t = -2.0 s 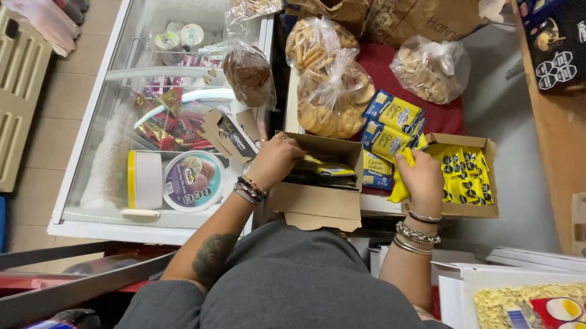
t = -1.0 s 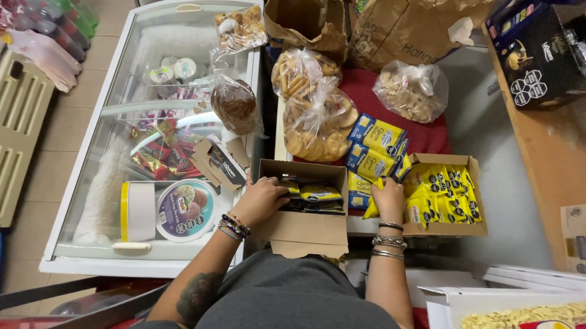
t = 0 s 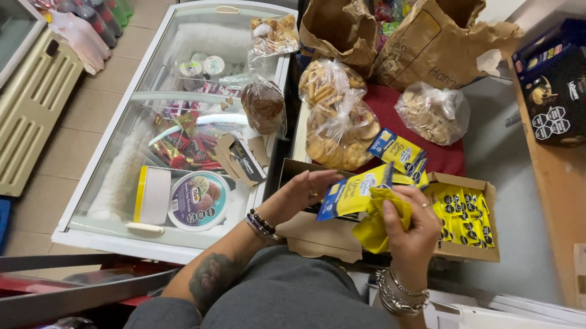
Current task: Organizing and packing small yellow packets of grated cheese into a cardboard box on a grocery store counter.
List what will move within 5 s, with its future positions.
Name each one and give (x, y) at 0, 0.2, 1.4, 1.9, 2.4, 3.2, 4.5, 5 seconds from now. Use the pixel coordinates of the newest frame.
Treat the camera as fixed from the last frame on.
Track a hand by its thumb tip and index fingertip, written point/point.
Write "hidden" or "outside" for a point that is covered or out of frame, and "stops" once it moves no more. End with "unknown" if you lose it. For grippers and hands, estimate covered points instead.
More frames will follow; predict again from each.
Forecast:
yellow cleaning cloth: (380, 221) (367, 215) (321, 197) (328, 201) (351, 190) (362, 232) (403, 204) (387, 231)
yellow and blue grated cheese packet: (355, 193) (344, 190) (337, 182) (335, 178) (332, 210) (336, 193) (325, 164) (343, 203)
left hand: (310, 174)/(336, 174) (322, 193)/(316, 162) (301, 167)/(339, 180) (308, 171)/(341, 176) (321, 197)/(344, 178) (330, 201)/(318, 160) (324, 173)/(328, 159) (330, 207)/(338, 203)
right hand: (385, 201)/(386, 195) (371, 191)/(367, 192) (311, 199)/(314, 185) (319, 196)/(321, 187) (348, 180)/(353, 173) (343, 194)/(340, 188) (410, 179)/(419, 178) (379, 217)/(386, 211)

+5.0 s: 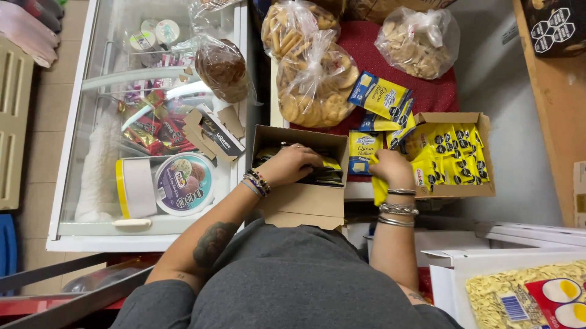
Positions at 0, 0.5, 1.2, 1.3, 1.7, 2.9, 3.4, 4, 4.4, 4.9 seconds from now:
yellow cleaning cloth: (378, 183) (363, 184) (370, 185) (374, 182) (395, 159) (307, 164) (366, 139) (337, 160) (318, 174) (296, 190)
yellow and blue grated cheese packet: (363, 152) (368, 149) (362, 157) (364, 159) (377, 111) (286, 162) (308, 193) (302, 200) hidden (204, 178)
left hand: (312, 170)/(320, 165) (322, 153)/(311, 156) (327, 156)/(315, 151) (326, 156)/(314, 152) (323, 138)/(318, 146) (298, 121)/(335, 126) (351, 166)/(356, 129) (331, 162)/(337, 142) (350, 220)/(332, 148) (261, 157)/(239, 109)
right hand: (367, 170)/(375, 162) (352, 160)/(382, 157) (368, 166)/(379, 161) (368, 162)/(383, 158) (384, 135)/(413, 128) (294, 186)/(308, 136) (355, 136)/(375, 121) (359, 112)/(355, 102) (325, 142)/(314, 129) (285, 172)/(272, 178)

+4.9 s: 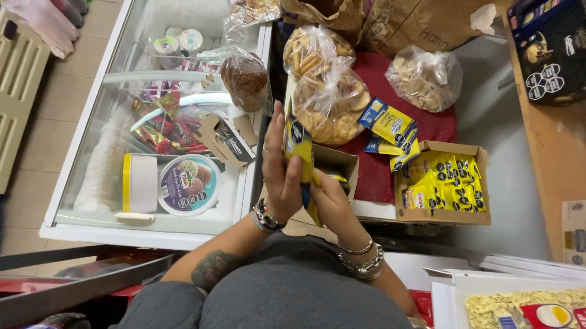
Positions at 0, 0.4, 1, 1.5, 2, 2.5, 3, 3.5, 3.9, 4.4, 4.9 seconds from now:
yellow cleaning cloth: (316, 196) (346, 178) (369, 194) (359, 208) (356, 206) (356, 206) (361, 208) (372, 196) (387, 181) (364, 185) (345, 198)
yellow and blue grated cheese packet: (299, 155) (324, 155) (328, 165) (330, 172) (337, 173) hidden hidden hidden hidden hidden hidden
yellow and blue grated cheese packet: (387, 122) (387, 122) (387, 122) (387, 122) (387, 122) (403, 123) (403, 128) (374, 134) (371, 192) (360, 178) (349, 180)
left hand: (294, 160)/(280, 114) (330, 162)/(337, 141) (315, 159)/(313, 153) (323, 175)/(315, 171) (347, 182)/(326, 177) (376, 149)/(388, 121) (386, 142)/(414, 110) (356, 117)/(390, 134) (363, 192)/(375, 191) (343, 185)/(347, 163) (331, 183)/(339, 166)
right hand: (308, 178)/(294, 183) (338, 167)/(335, 151) (358, 190)/(365, 183) (347, 197)/(356, 200) (349, 193)/(356, 195) (346, 196)/(355, 192) (348, 195)/(354, 189) (376, 200)/(387, 188) (383, 182)/(396, 166) (358, 184)/(363, 166) (336, 193)/(342, 181)

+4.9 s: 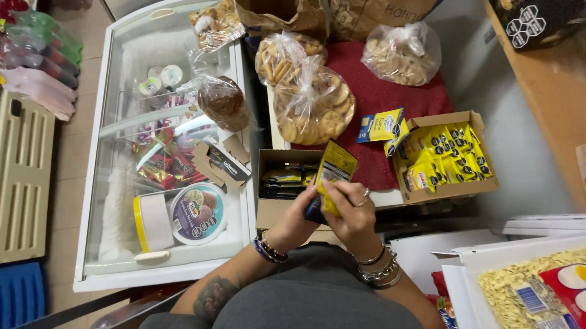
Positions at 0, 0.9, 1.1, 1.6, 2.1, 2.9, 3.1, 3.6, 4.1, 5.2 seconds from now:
yellow cleaning cloth: (329, 199) (298, 210) (294, 211) (337, 191) (310, 193) (294, 199) (326, 184) (364, 196) (359, 197) (363, 214)
yellow and blue grated cheese packet: (331, 180) (290, 162) (285, 168) (290, 163) (319, 163) (287, 161) (264, 147) (306, 172) (323, 169) (317, 167)
left hand: (317, 186)/(324, 166) (291, 179)/(285, 142) (280, 177)/(275, 139) (293, 177)/(281, 157) (301, 179)/(311, 167) (261, 165)/(281, 160) (245, 153)/(261, 151) (321, 149)/(328, 145) (313, 179)/(311, 183) (302, 158)/(289, 157)
right hand: (320, 196)/(321, 183) (286, 212)/(288, 175) (280, 229)/(284, 178) (330, 177)/(332, 159) (303, 201)/(299, 182) (296, 208)/(286, 202) (332, 197)/(325, 186) (354, 193)/(348, 175) (352, 193)/(341, 169) (350, 187)/(338, 173)

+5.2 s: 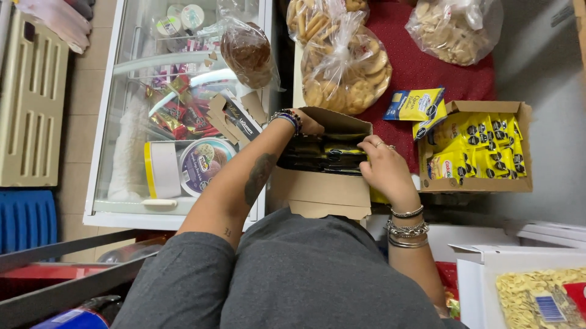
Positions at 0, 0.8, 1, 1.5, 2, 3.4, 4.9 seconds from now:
yellow cleaning cloth: (376, 194) hidden hidden hidden hidden (402, 166) (341, 173)
yellow and blue grated cheese packet: (429, 121) (429, 121) (429, 121) (429, 121) (429, 121) (425, 127) (364, 142)
left hand: (322, 126)/(307, 124) (300, 173)/(324, 133) (299, 165)/(308, 138) (305, 166)/(302, 153) (314, 172)/(311, 147) (359, 143)/(346, 139) (330, 149)/(363, 148)
right hand: (368, 164)/(358, 148) (371, 162)/(359, 146) (371, 161)/(358, 146) (372, 162)/(357, 148) (373, 165)/(358, 137) (404, 151)/(418, 137) (331, 168)/(334, 150)

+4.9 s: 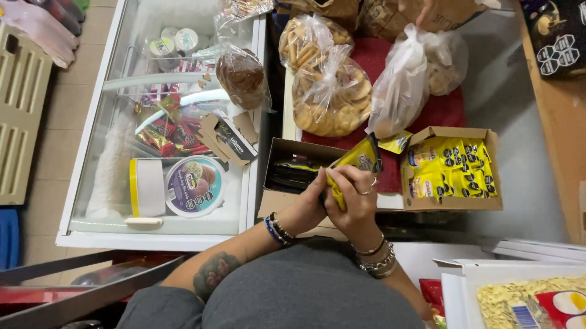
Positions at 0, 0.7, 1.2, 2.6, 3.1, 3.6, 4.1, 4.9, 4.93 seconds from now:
yellow cleaning cloth: (336, 190) (391, 175) (385, 176) (360, 197) (357, 190) (346, 185) (379, 163) (407, 177) (401, 180)
yellow and blue grated cheese packet: (357, 162) (350, 182) (337, 164) (357, 188) (341, 164) (327, 160) (333, 168) hidden hidden
yellow and blue grated cheese packet: (394, 143) (394, 143) (394, 143) (394, 143) (394, 143) (394, 143) (389, 143) (373, 147) (363, 153)
left hand: (324, 168)/(353, 168) (316, 160)/(343, 168) (310, 138)/(318, 151) (359, 165)/(366, 150) (354, 148)/(346, 152) (335, 140)/(326, 156) (354, 165)/(344, 166) (351, 187)/(354, 150) (350, 184)/(354, 150)
right hand: (326, 185)/(329, 168) (388, 147)/(388, 148) (398, 158)/(388, 148) (373, 185)/(380, 151) (358, 181)/(355, 142) (346, 172)/(342, 154) (380, 154)/(393, 144) (410, 166)/(415, 151) (403, 166)/(407, 151)

